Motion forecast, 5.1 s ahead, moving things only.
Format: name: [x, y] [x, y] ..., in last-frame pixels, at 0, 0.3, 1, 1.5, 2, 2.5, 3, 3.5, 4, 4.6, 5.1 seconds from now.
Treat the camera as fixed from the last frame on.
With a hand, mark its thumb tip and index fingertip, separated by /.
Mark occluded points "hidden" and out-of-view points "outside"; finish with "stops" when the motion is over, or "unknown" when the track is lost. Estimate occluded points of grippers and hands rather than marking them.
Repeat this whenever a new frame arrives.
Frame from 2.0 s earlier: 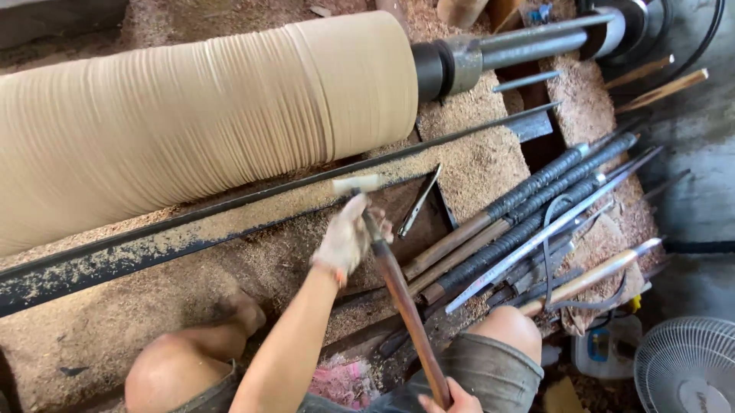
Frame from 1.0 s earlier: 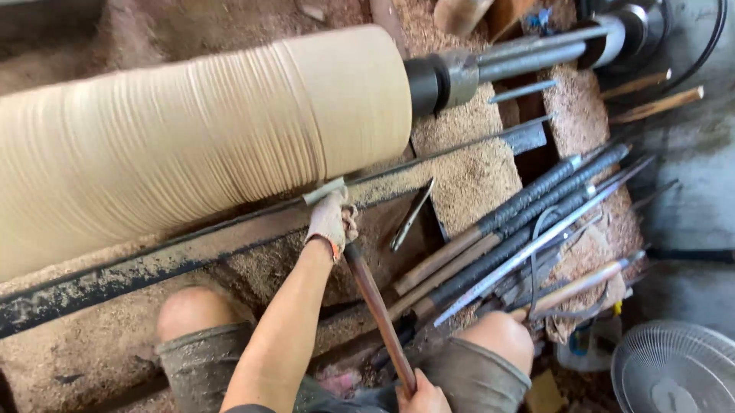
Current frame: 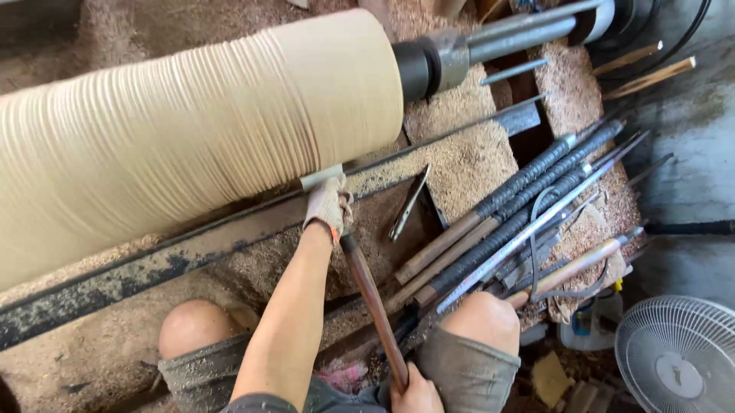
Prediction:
long wooden-handled turning chisel with wide blade: [367, 287] [374, 278] [372, 278] [370, 278] [363, 279] [365, 278] [368, 276] [363, 280] [374, 283] [375, 277] [380, 272]
right hand: [394, 377]/[407, 360] [413, 370]/[415, 356] [409, 373]/[415, 354] [405, 374]/[406, 357] [395, 381]/[397, 367] [399, 373]/[401, 361] [407, 369]/[409, 358] [398, 370]/[400, 360] [396, 375]/[412, 368] [408, 368]/[414, 359] [414, 362]/[421, 349]

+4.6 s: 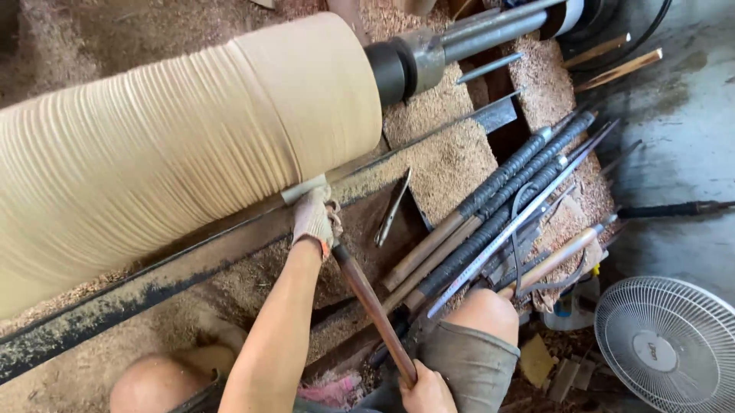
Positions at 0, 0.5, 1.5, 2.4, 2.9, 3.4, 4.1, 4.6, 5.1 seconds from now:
long wooden-handled turning chisel with wide blade: [364, 291] [369, 286] [378, 284] [367, 285] [359, 298] [356, 295] [363, 293] [411, 260] [374, 286]
left hand: [325, 186]/[328, 196] [322, 187]/[328, 200] [333, 180]/[333, 193] [329, 189]/[327, 197] [330, 193]/[330, 200] [329, 191]/[327, 200] [341, 187]/[340, 197] [339, 175]/[341, 185] [343, 186]/[342, 192]
right hand: [403, 379]/[408, 369] [408, 372]/[414, 359] [427, 370]/[429, 351] [417, 372]/[420, 358] [394, 390]/[406, 378] [386, 387]/[405, 363] [396, 396]/[403, 368] [478, 318]/[478, 312] [420, 388]/[420, 360]

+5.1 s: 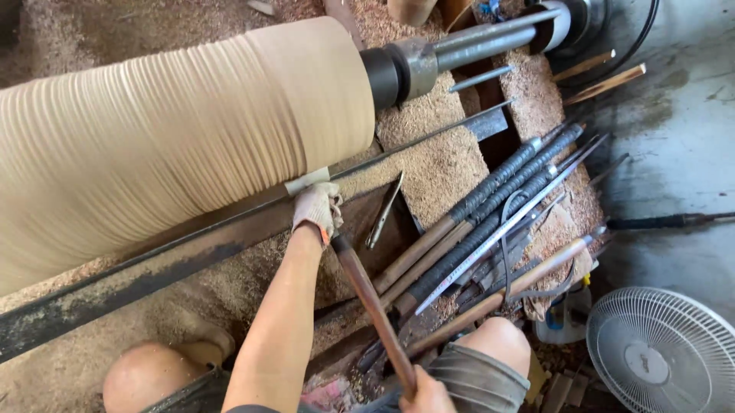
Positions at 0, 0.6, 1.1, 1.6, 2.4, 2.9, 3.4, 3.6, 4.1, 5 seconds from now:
long wooden-handled turning chisel with wide blade: [364, 287] [376, 281] [344, 293] [348, 291] [342, 297] [365, 287] [350, 294] [353, 296] [381, 276] [361, 289]
right hand: [409, 395]/[410, 366] [428, 368]/[427, 352] [365, 406]/[379, 379] [381, 401]/[386, 388] outside/[377, 386] [414, 395]/[415, 367] outside/[383, 389] outside/[396, 385] [436, 371]/[431, 355] [396, 400]/[396, 375]

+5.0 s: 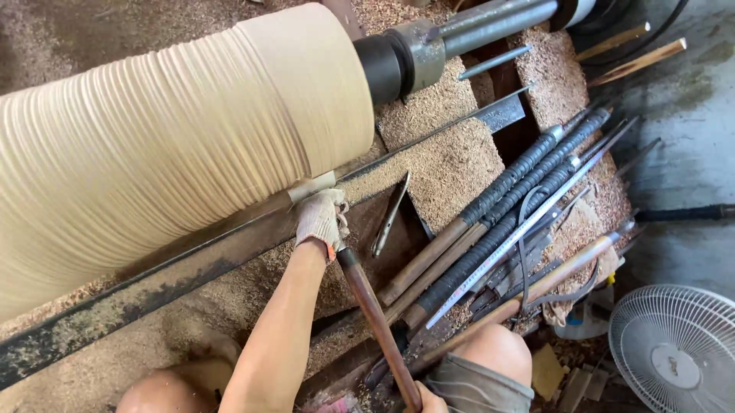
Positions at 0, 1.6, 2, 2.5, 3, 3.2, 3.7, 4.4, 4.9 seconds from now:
long wooden-handled turning chisel with wide blade: [366, 298] [381, 291] [375, 291] [374, 290] [376, 293] [373, 298] [368, 298] [360, 300] [369, 301]
right hand: [406, 408]/[406, 382] [431, 378]/[423, 357] [412, 396]/[406, 363] [405, 395]/[401, 368] [412, 396]/[409, 370] [411, 404]/[405, 376] [395, 399]/[405, 381] [397, 395]/[398, 379] [389, 395]/[402, 384]

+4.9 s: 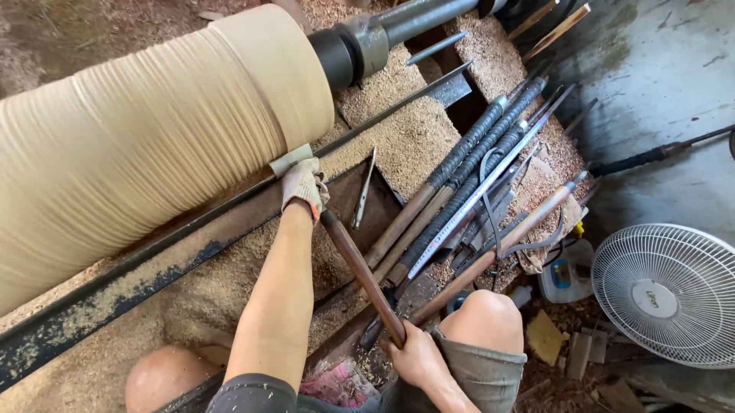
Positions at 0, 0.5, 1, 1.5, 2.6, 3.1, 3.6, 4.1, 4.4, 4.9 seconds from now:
long wooden-handled turning chisel with wide blade: [354, 260] [357, 255] [356, 257] [359, 258] [360, 253] stops
right hand: [384, 342]/[396, 333] [398, 337]/[399, 328] [393, 338]/[394, 327] [398, 342]/[399, 334] [401, 335]/[400, 325] [410, 326]/[407, 317] [408, 328]/[407, 314] [399, 336]/[401, 328] [397, 335]/[399, 326] [404, 327]/[403, 321]

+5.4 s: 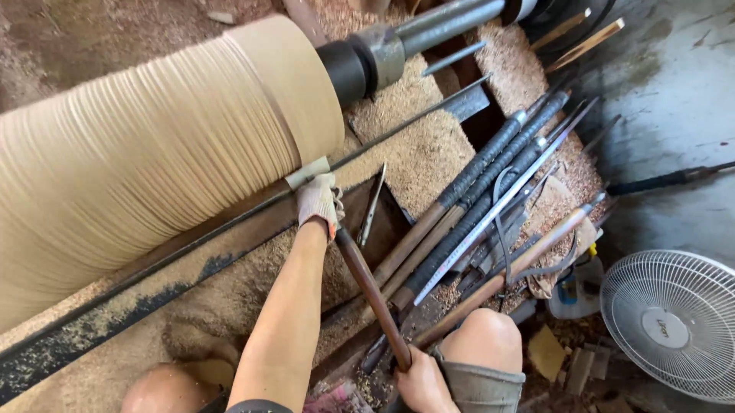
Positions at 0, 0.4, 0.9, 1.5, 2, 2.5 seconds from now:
long wooden-handled turning chisel with wide blade: [365, 276] [366, 268] stops
right hand: [400, 367]/[399, 353] [406, 355]/[403, 343] [412, 349]/[410, 340] [411, 354]/[409, 340] [417, 348]/[418, 339] [411, 350]/[412, 343]

